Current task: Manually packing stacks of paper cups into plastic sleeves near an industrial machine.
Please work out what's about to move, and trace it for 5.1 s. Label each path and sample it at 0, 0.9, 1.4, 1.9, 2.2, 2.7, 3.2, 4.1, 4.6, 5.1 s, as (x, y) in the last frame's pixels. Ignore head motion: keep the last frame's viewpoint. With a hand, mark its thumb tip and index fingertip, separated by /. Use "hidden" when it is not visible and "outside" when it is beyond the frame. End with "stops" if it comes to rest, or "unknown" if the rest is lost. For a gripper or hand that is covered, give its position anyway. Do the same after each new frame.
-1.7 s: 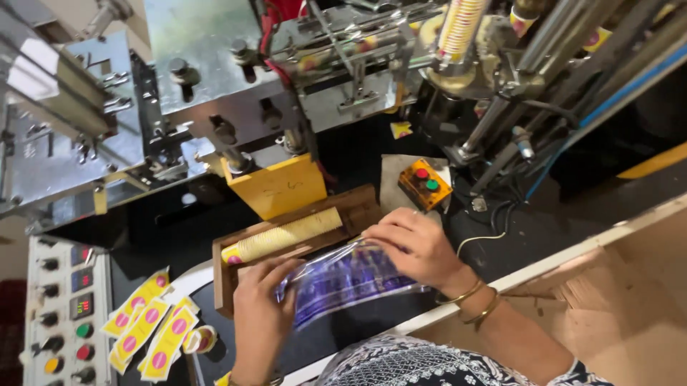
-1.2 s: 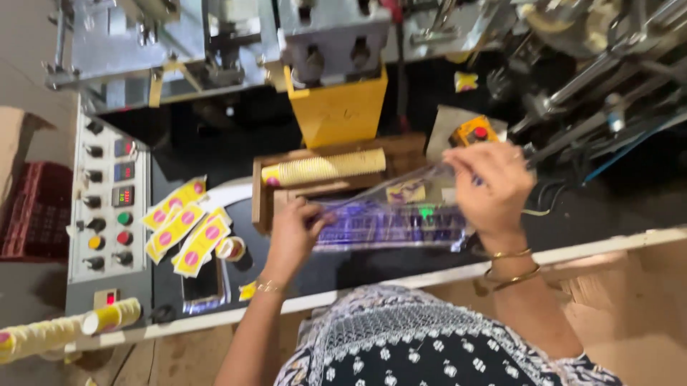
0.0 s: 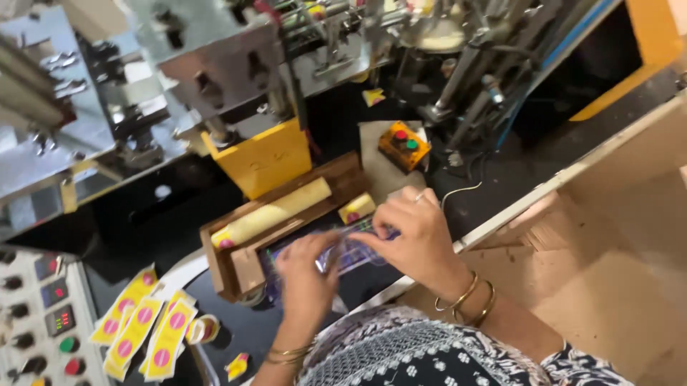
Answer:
clear plastic sleeve with purple print: (346, 247) (310, 265) (299, 266) (286, 270) (288, 275) (344, 254) (326, 258) (398, 233) (357, 221) (347, 241)
left hand: (344, 258)/(334, 230) (195, 268)/(207, 277) (167, 276)/(167, 271) (164, 271)/(157, 262) (167, 272)/(159, 261) (346, 251)/(335, 230) (317, 269)/(317, 244) (331, 273)/(327, 250) (227, 232)/(223, 224) (225, 252)/(222, 228)
right hand: (356, 241)/(389, 234) (404, 247)/(394, 235) (408, 236)/(397, 223) (402, 271)/(393, 267) (407, 257)/(399, 259) (364, 237)/(366, 240) (341, 250)/(340, 240) (431, 184)/(423, 183) (339, 175)/(336, 171) (318, 201)/(318, 201)

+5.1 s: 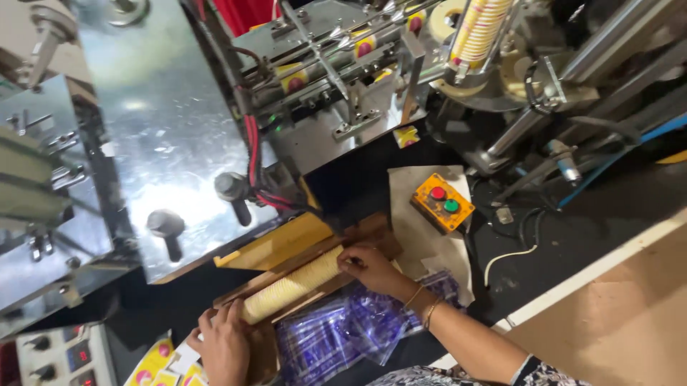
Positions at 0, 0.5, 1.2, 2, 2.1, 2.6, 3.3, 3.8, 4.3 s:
clear plastic sleeve with purple print: (374, 316) (379, 337) outside outside outside outside outside outside outside
long stack of yellow paper cups: (294, 285) outside outside outside outside outside outside hidden hidden
left hand: (241, 325)/(238, 299) (231, 332)/(233, 291) outside/(332, 355) outside outside outside outside outside outside
right hand: (341, 267)/(341, 265) outside (382, 322)/(377, 322) outside outside outside outside outside outside

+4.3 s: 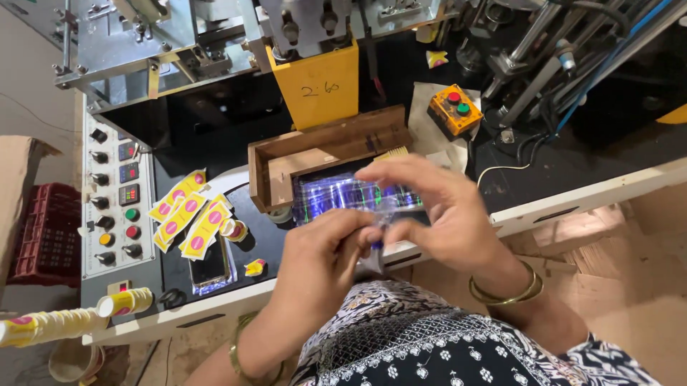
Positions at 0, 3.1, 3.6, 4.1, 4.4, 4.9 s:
long stack of yellow paper cups: hidden outside outside outside (414, 119) (364, 127)
left hand: (370, 230)/(372, 220) outside outside (560, 3)/outside (335, 158)/(350, 137) (340, 162)/(342, 150)

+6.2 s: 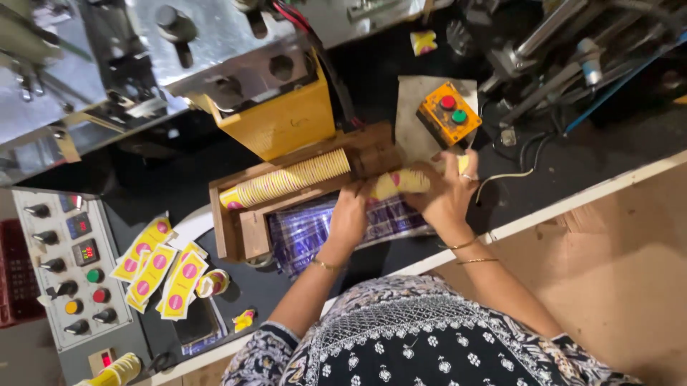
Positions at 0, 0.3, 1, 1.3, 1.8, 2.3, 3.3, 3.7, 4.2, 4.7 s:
short stack of yellow paper cups: (403, 182) (362, 205) (343, 198) stops
clear plastic sleeve with purple print: hidden hidden (339, 238) (335, 246) (311, 237) (334, 237) (314, 215) (305, 230) (336, 238) (366, 228)
left hand: (365, 203)/(373, 178) (327, 226)/(334, 205) (330, 249)/(331, 248) (299, 242)/(303, 242) (218, 241)/(209, 232) (288, 276)/(250, 238) (174, 233)/(173, 227) (175, 249)/(179, 245) (214, 250)/(192, 239) (391, 270)/(379, 251)
right hand: (409, 193)/(413, 167) (370, 217)/(369, 191) (357, 251)/(356, 228) (374, 224)/(370, 219) (363, 226)/(375, 174) (428, 172)/(408, 159) (471, 174)/(463, 172) (450, 192)/(438, 192) (456, 211)/(456, 210) (383, 239)/(382, 234)

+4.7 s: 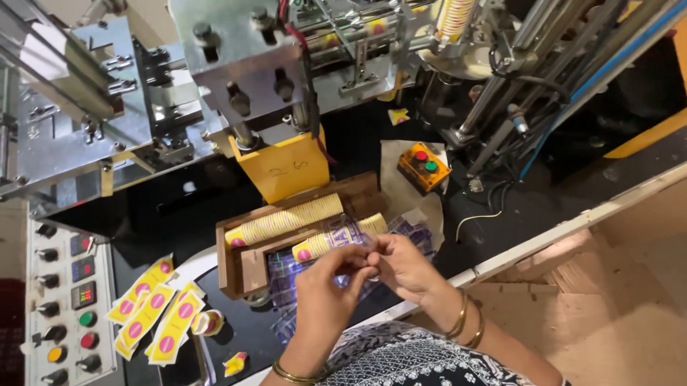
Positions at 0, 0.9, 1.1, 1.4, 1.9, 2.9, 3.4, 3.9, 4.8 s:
long stack of yellow paper cups: (284, 221) (284, 221) (284, 221) (284, 221) (284, 221) (283, 227) (253, 263) (278, 309) (370, 362)
clear plastic sleeve with purple print: (352, 241) (347, 253) (353, 250) (354, 258) (385, 254) (361, 250) (360, 292) (360, 245) (372, 171)
left hand: (372, 268)/(362, 252) (346, 271)/(347, 246) (347, 280)/(354, 255) (358, 274)/(357, 266) (381, 304)/(377, 273) (240, 242)/(239, 232) (215, 239)/(214, 205) (254, 215)/(267, 185) (366, 248)/(363, 211)
right hand: (367, 255)/(367, 253) (361, 258)/(358, 247) (366, 260)/(364, 249) (370, 267)/(367, 258) (433, 224)/(427, 220) (341, 213)/(345, 218) (359, 273)/(364, 274) (374, 189)/(369, 178) (354, 231)/(346, 232)

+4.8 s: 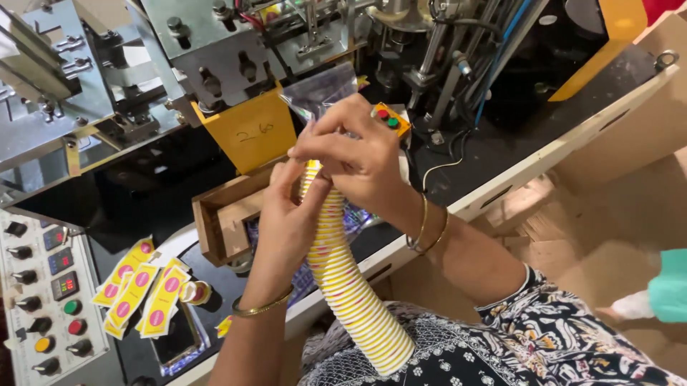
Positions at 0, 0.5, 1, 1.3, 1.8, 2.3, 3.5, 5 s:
long stack of yellow paper cups: (338, 273) (373, 243) (396, 213) (394, 241) (399, 257) (364, 261) (378, 216) (348, 289)
clear plastic sleeve with purple print: (322, 96) (320, 102) (366, 150) (382, 245) (381, 255) (370, 258) (378, 231) (349, 273)
left hand: (327, 176)/(322, 146) (361, 187)/(319, 141) (347, 230)/(340, 237) (398, 353)/(379, 344) (370, 249)/(372, 239) (346, 278)/(333, 230) (359, 253)/(368, 239) (339, 266)/(338, 259)
right hand: (311, 153)/(301, 146) (366, 169)/(369, 170) (409, 227)/(411, 234) (446, 336)/(446, 322) (405, 248)/(412, 243) (398, 232)/(407, 221) (375, 250)/(367, 230) (348, 273)/(356, 263)

